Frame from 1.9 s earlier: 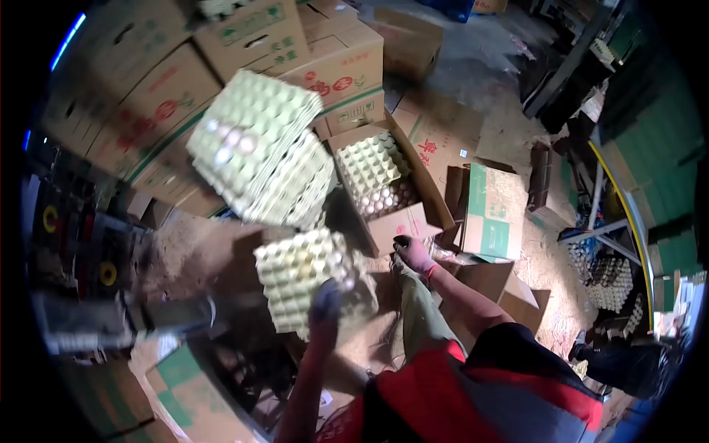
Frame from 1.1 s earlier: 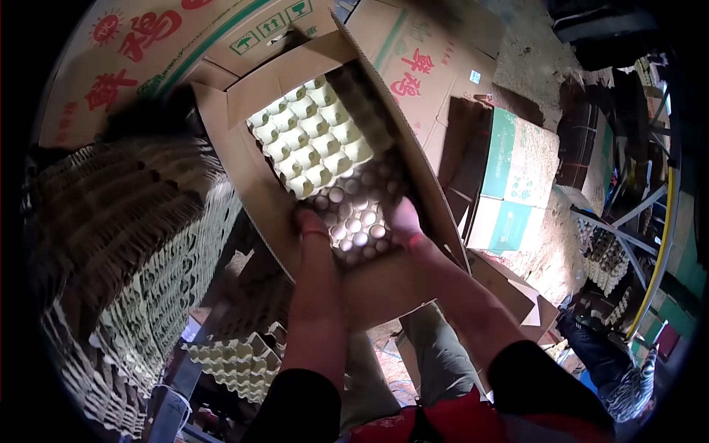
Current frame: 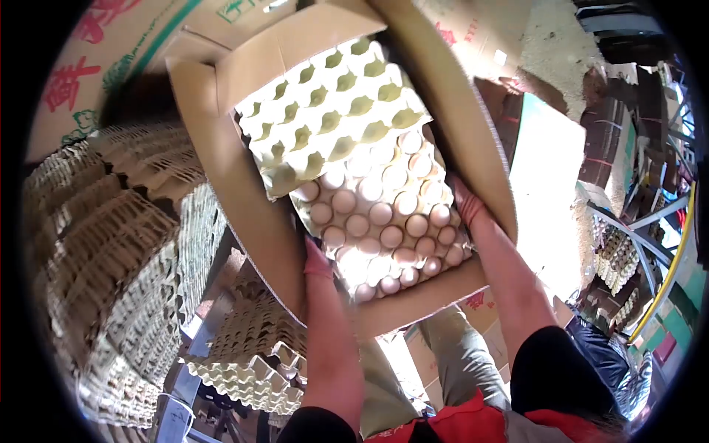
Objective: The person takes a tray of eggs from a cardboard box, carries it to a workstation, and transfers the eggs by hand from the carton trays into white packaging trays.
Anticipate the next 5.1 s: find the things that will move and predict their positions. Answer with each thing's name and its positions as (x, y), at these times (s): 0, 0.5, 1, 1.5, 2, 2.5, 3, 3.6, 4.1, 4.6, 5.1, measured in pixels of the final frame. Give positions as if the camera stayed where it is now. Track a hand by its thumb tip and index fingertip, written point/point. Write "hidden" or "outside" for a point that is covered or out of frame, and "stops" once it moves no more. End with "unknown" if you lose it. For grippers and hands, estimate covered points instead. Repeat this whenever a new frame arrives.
yellow-green pulp egg tray: (382, 216) (465, 400) outside outside outside outside outside stops
left hand: (310, 227)/(320, 217) (367, 329)/(380, 300) outside outside outside outside outside outside outside outside outside
right hand: (436, 168)/(420, 171) (579, 328)/(550, 317) unknown

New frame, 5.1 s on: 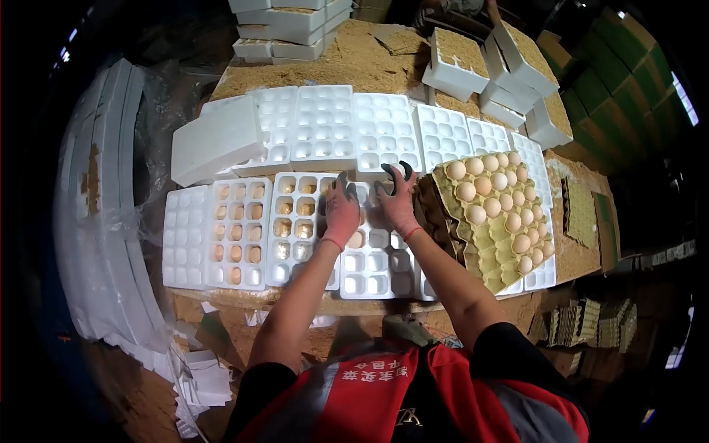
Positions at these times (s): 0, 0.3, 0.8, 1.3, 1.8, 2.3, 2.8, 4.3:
large white egg: (397, 172) (443, 269) (491, 259) stops
left hand: (356, 199)/(346, 180) (376, 207)/(375, 185) (499, 205)/(486, 193) (481, 172)/(470, 159) (380, 223)/(378, 211) (346, 218)/(353, 211) (333, 215)/(336, 195) (511, 214)/(508, 192)
right hand: (380, 189)/(386, 168) (454, 289)/(465, 248) (511, 217)/(507, 200) (512, 171)/(504, 145) (422, 253)/(420, 232) (391, 193)/(389, 179) (392, 280)/(389, 259) (565, 221)/(559, 207)

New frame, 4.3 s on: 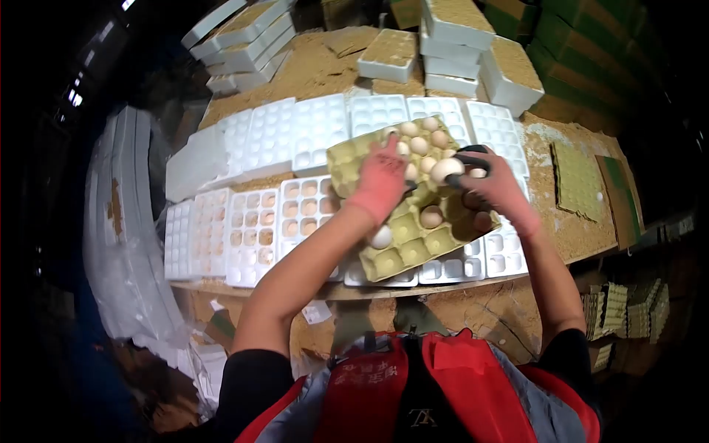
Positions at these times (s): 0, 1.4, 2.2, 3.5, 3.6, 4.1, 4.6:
left hand: (407, 184)/(400, 160) (330, 289)/(335, 265) (441, 159)/(436, 157) (249, 249)/(242, 237) (236, 245)/(230, 234) (250, 229)/(237, 212) (307, 190)/(305, 166)
right hand: (458, 176)/(456, 162) (352, 290)/(338, 273) (480, 216)/(472, 194) (256, 240)/(257, 231) (241, 233)/(238, 221) (240, 214)/(239, 197) (452, 164)/(436, 147)

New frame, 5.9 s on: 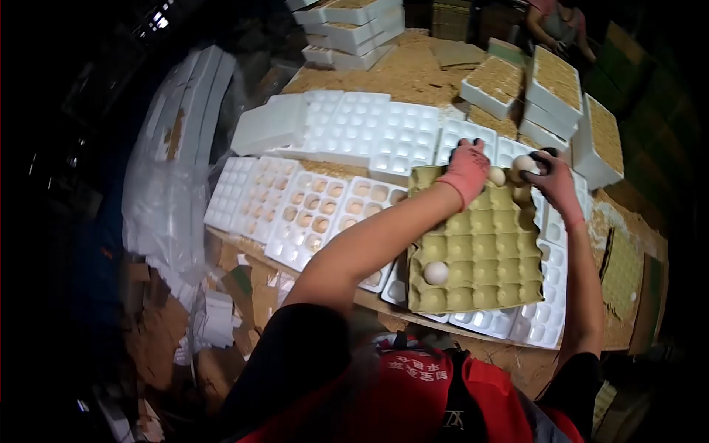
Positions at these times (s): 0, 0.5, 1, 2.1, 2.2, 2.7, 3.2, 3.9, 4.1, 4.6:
yellow-green pulp egg tray: (476, 238) (476, 238) (476, 238) (476, 238) (475, 240) (560, 259) (623, 295) (623, 289) stops
large white egg: (436, 272) (436, 272) (436, 272) (436, 272) (438, 273) (519, 258) (625, 265) stops
small cream egg: hidden hidden hidden (468, 254) (462, 260) (524, 268) (621, 279) stops
left hand: (473, 176)/(473, 165) (278, 216)/(278, 202) (264, 233)/(265, 217) (407, 266)/(392, 233) (418, 275)/(407, 243) (518, 273)/(523, 230) (521, 337)/(537, 315) (524, 296)/(521, 279) (517, 296)/(520, 276) (559, 262)/(560, 253)
right hand: (523, 173)/(532, 160) (282, 210)/(291, 194) (285, 239)/(280, 224) (466, 272)/(473, 240) (490, 262)/(510, 231) (587, 320)/(587, 308) (612, 331)/(608, 325) (545, 278)/(548, 255) (555, 275)/(561, 254) (575, 264)/(578, 253)

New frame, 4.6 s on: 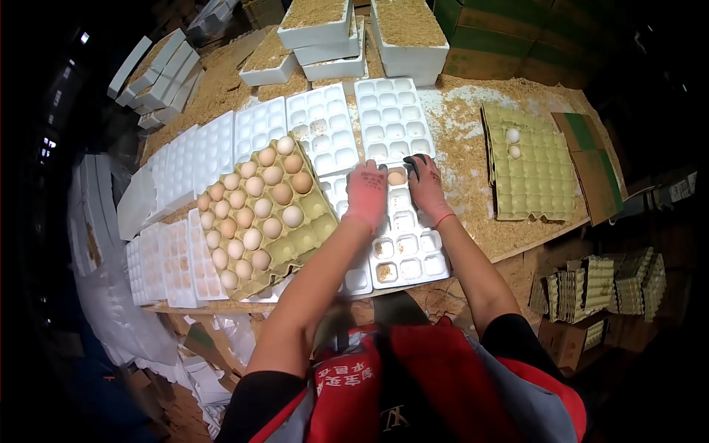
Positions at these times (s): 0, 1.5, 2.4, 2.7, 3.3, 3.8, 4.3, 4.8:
left hand: (382, 184)/(380, 174) (271, 183)/(266, 173) (384, 137)/(390, 124) (373, 140)/(366, 131) (264, 239)/(258, 226) (254, 222)/(247, 209) (228, 179)/(222, 156) (257, 103)/(275, 109)
right hand: (414, 173)/(411, 160) (282, 139)/(282, 134) (415, 123)/(418, 114) (380, 113)/(376, 104) (282, 147)/(276, 145) (256, 146)/(258, 134) (246, 174)/(246, 158) (375, 91)/(378, 77)

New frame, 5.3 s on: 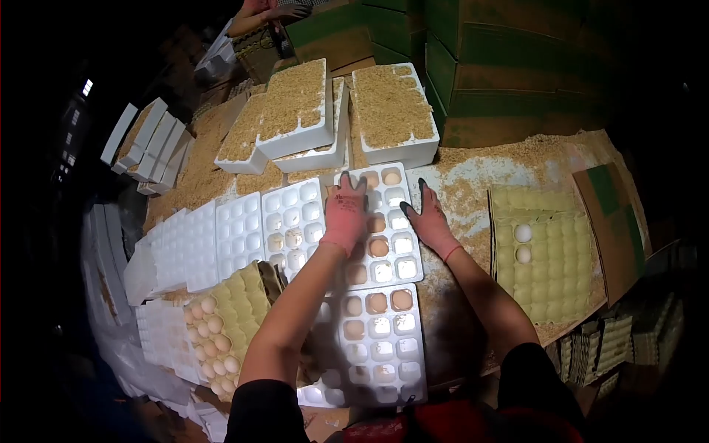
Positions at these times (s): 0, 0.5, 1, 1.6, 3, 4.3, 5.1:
left hand: (361, 200)/(363, 183) (394, 228)/(382, 204) (221, 410)/(207, 395) (219, 382)/(211, 364) (393, 337)/(397, 311) (213, 388)/(199, 370) (208, 413)/(218, 395)
right hand: (407, 207)/(422, 183) (423, 223)/(421, 207) (246, 405)/(229, 391) (233, 377)/(218, 358) (399, 274)/(401, 253) (180, 328)/(179, 307) (390, 377)/(408, 358)

